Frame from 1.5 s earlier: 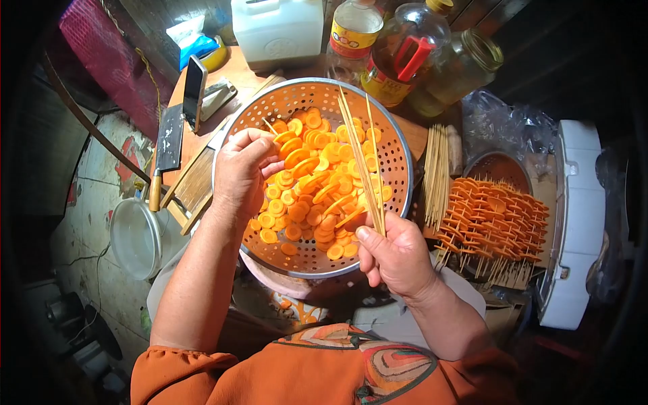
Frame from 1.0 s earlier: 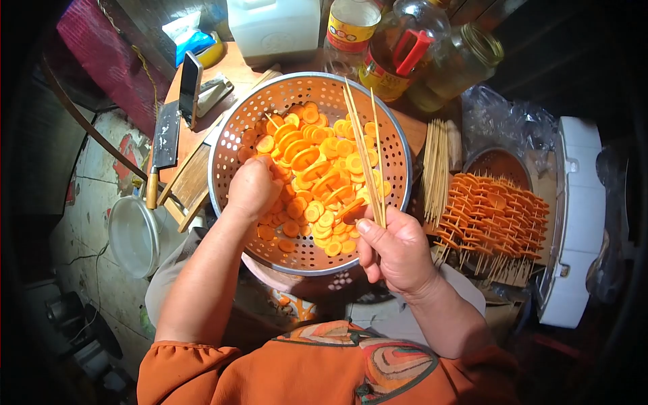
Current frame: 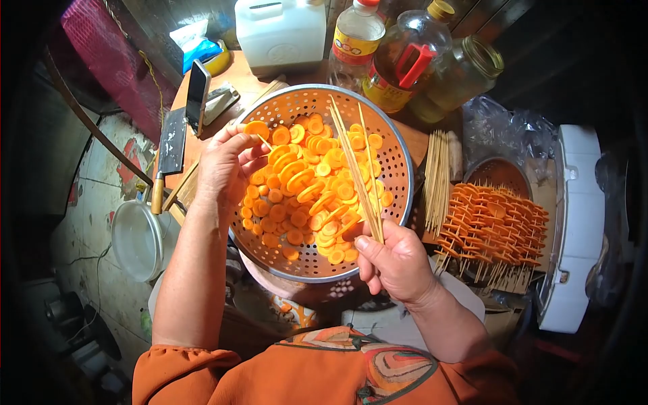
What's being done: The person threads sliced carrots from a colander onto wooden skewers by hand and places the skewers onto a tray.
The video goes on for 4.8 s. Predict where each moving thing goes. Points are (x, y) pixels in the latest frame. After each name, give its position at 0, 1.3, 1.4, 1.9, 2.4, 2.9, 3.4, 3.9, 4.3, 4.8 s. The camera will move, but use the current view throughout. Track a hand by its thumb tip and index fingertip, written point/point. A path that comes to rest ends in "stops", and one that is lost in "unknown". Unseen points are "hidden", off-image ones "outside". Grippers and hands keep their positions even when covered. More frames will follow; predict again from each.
bunch of bare wooden skewers: hidden (378, 169) (378, 169) (370, 174) (361, 173) (363, 176) (365, 172) (370, 172) (362, 171) (370, 170)
wooden skewer full of carrot slices: hidden (327, 176) (327, 176) (316, 182) (307, 186) (309, 186) (311, 182) (315, 181) (305, 181) (312, 178)
round carrot slice: (257, 132) (297, 134) (297, 134) (284, 145) (272, 149) (277, 149) (282, 144) (287, 143) hidden hidden
round carrot slice: hidden hidden hidden hidden (260, 131) (270, 135) (277, 135) (281, 135) (268, 140) hidden
left hand: (254, 134)/(249, 128) (270, 151)/(274, 147) (275, 169)/(275, 169) (281, 165)/(281, 158) (255, 135)/(251, 128) (260, 134)/(257, 133) (262, 136)/(262, 135) (269, 180)/(267, 172) (254, 134)/(252, 130) (253, 134)/(253, 134)

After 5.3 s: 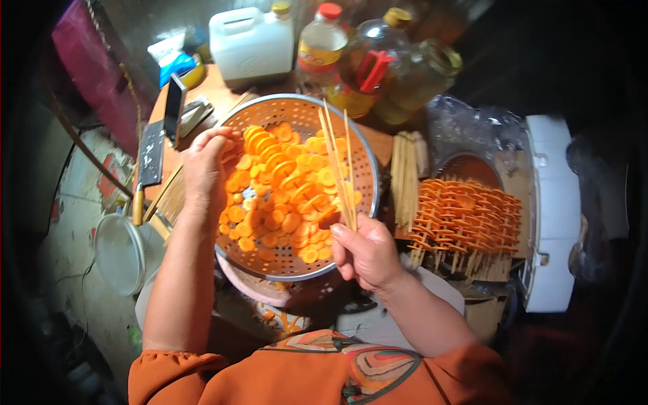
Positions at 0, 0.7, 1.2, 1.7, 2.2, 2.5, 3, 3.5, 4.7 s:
bunch of bare wooden skewers: (340, 167) (510, 239) (514, 253) (516, 241) (517, 242) (502, 195) (377, 131) (374, 145) (325, 174)
wooden skewer full of carrot slices: (288, 175) (491, 212) (499, 233) (503, 227) (506, 228) hidden hidden hidden hidden
wooden skewer with a few carrot slices: hidden hidden hidden hidden hidden hidden (364, 124) (344, 154) (298, 192)
round carrot slice: hidden hidden hidden hidden hidden hidden hidden (336, 214) (260, 153)
left hand: (227, 139)/(230, 132) (269, 178)/(272, 169) (232, 192)/(244, 185) (278, 183)/(279, 179) (283, 159)/(285, 159) (291, 188)/(291, 177) (272, 215)/(272, 209) (330, 219)/(330, 209) (259, 157)/(253, 153)
right hand: (338, 226)/(335, 234) (484, 261)/(478, 255) (490, 268)/(486, 264) (498, 257)/(495, 254) (503, 258)/(500, 256) (488, 237)/(478, 235) (386, 182)/(372, 190) (381, 201)/(366, 202) (339, 226)/(332, 224)

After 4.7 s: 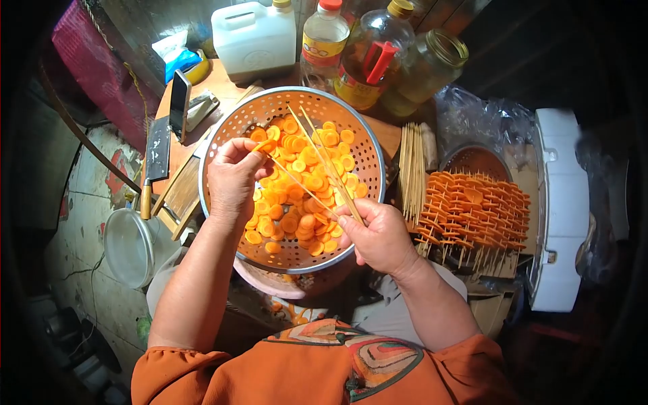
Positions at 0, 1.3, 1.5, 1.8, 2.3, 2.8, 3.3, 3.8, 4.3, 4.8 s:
bunch of bare wooden skewers: (329, 167) (374, 134) (382, 132) (376, 134) (368, 139) (336, 161) (345, 158) (356, 144) (395, 137) (376, 146)
wooden skewer with a few carrot slices: (302, 185) (335, 136) (340, 134) (332, 136) (324, 147) (295, 174) (303, 173) (315, 150) (352, 133) (334, 153)
round carrot slice: (263, 147) (360, 173) (366, 173) (361, 176) (358, 184) (342, 210) (346, 208) (348, 189) (377, 175) (368, 189)
round carrot slice: hidden hidden hidden hidden hidden (243, 125) (264, 131) (338, 176) (369, 160) (356, 177)
left hand: (263, 151)/(257, 147) (315, 231)/(324, 218) (276, 225)/(281, 224) (319, 212)/(316, 208) (310, 206)/(304, 202) (240, 132)/(236, 127) (256, 138)/(254, 131) (326, 182)/(322, 175) (336, 182)/(338, 168) (320, 168)/(316, 165)
right hand: (343, 219)/(336, 218) (371, 186)/(366, 193) (378, 187)/(372, 195) (374, 191)/(370, 203) (370, 196)/(364, 202) (354, 220)/(349, 227) (357, 218)/(352, 227) (358, 203)/(352, 206) (388, 187)/(381, 195) (381, 200)/(377, 211)

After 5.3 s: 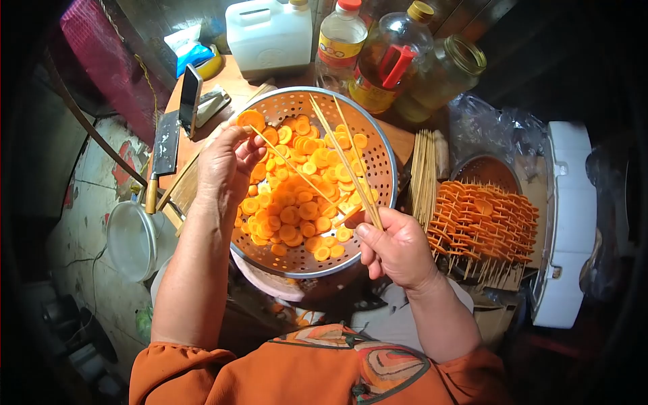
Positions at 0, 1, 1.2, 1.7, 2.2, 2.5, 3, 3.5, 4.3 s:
bunch of bare wooden skewers: (349, 164) (369, 149) (376, 144) (380, 147) (379, 151) (375, 151) (377, 152) (376, 154) (342, 168)
wooden skewer with a few carrot slices: (302, 175) (322, 154) (330, 148) (333, 147) (330, 151) (328, 155) (329, 155) (328, 158) (300, 185)
round carrot slice: (350, 216) (355, 196) (359, 190) (363, 190) (362, 193) (360, 194) (362, 197) (362, 200) (341, 217)
round carrot slice: (335, 205) (347, 182) (351, 175) (354, 175) (353, 178) (350, 181) (353, 182) (351, 185) (327, 206)
round carrot slice: (251, 122) (338, 170) (343, 163) (346, 162) (343, 166) (341, 168) (343, 170) (341, 173) (314, 196)
left hand: (246, 128)/(244, 125) (328, 177)/(326, 169) (314, 165)/(315, 152) (294, 221)/(300, 212) (281, 201)/(286, 189) (288, 208)/(301, 200) (264, 185)/(263, 181) (264, 195)/(262, 190) (244, 137)/(242, 132)
right hand: (362, 228)/(357, 233) (368, 209)/(361, 215) (373, 203)/(366, 210) (377, 202)/(370, 212) (377, 206)/(368, 214) (375, 208)/(368, 217) (377, 210)/(367, 217) (376, 211)/(367, 219) (354, 228)/(349, 233)

